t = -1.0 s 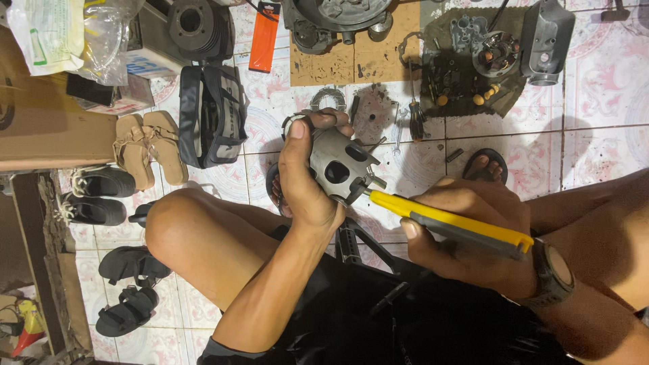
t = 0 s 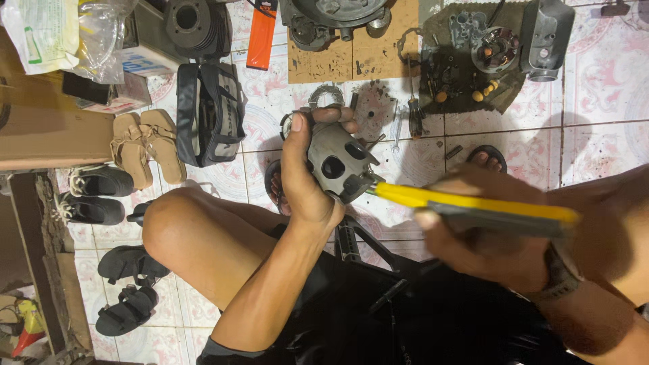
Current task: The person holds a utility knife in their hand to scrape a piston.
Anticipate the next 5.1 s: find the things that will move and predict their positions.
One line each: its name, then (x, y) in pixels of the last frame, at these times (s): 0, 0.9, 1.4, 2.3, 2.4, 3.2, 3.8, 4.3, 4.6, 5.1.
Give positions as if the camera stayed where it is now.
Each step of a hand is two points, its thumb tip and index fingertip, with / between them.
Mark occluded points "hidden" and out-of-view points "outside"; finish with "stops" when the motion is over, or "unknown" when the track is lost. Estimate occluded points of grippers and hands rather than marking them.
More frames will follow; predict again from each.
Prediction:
yellow utility knife: (469, 210) (429, 238) (428, 234) (438, 244) (436, 244) (423, 265) (398, 270) (395, 268) (396, 268) (401, 266)
left hand: (298, 123)/(332, 121) (304, 123)/(340, 123) (301, 126)/(332, 129) (300, 133)/(330, 133) (300, 132)/(332, 135) (312, 137)/(334, 123) (310, 138)/(324, 133) (314, 142)/(328, 136) stops
right hand: (421, 210)/(442, 216) (397, 227)/(411, 215) (393, 227)/(405, 214) (396, 235)/(406, 224) (397, 233)/(409, 223) (398, 245)/(410, 228) (378, 263)/(395, 233) (391, 236)/(392, 232) stops

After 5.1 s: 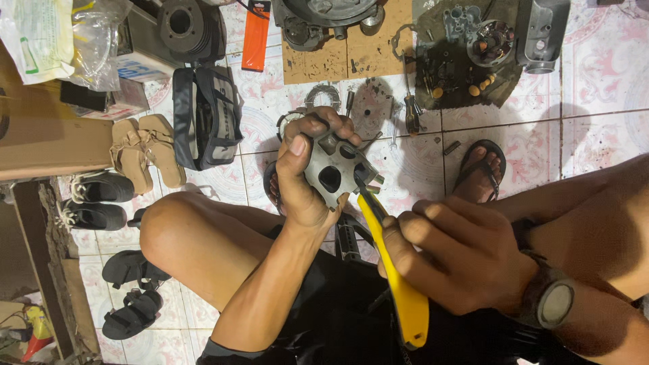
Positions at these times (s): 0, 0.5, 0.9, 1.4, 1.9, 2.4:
gray metal piston: (339, 170) (338, 161) (337, 156) (340, 158) (350, 159) (371, 161)
yellow utility knife: (392, 267) (476, 226) (477, 189) (474, 211) (455, 228) (489, 217)
left hand: (306, 144)/(321, 138) (302, 133)/(319, 124) (297, 133)/(314, 123) (295, 136)/(325, 114) (302, 144)/(331, 118) (331, 175)/(346, 123)
right hand: (384, 240)/(387, 233) (424, 222)/(430, 208) (418, 197)/(433, 159) (418, 203)/(423, 178) (408, 207)/(419, 183) (432, 198)/(438, 166)

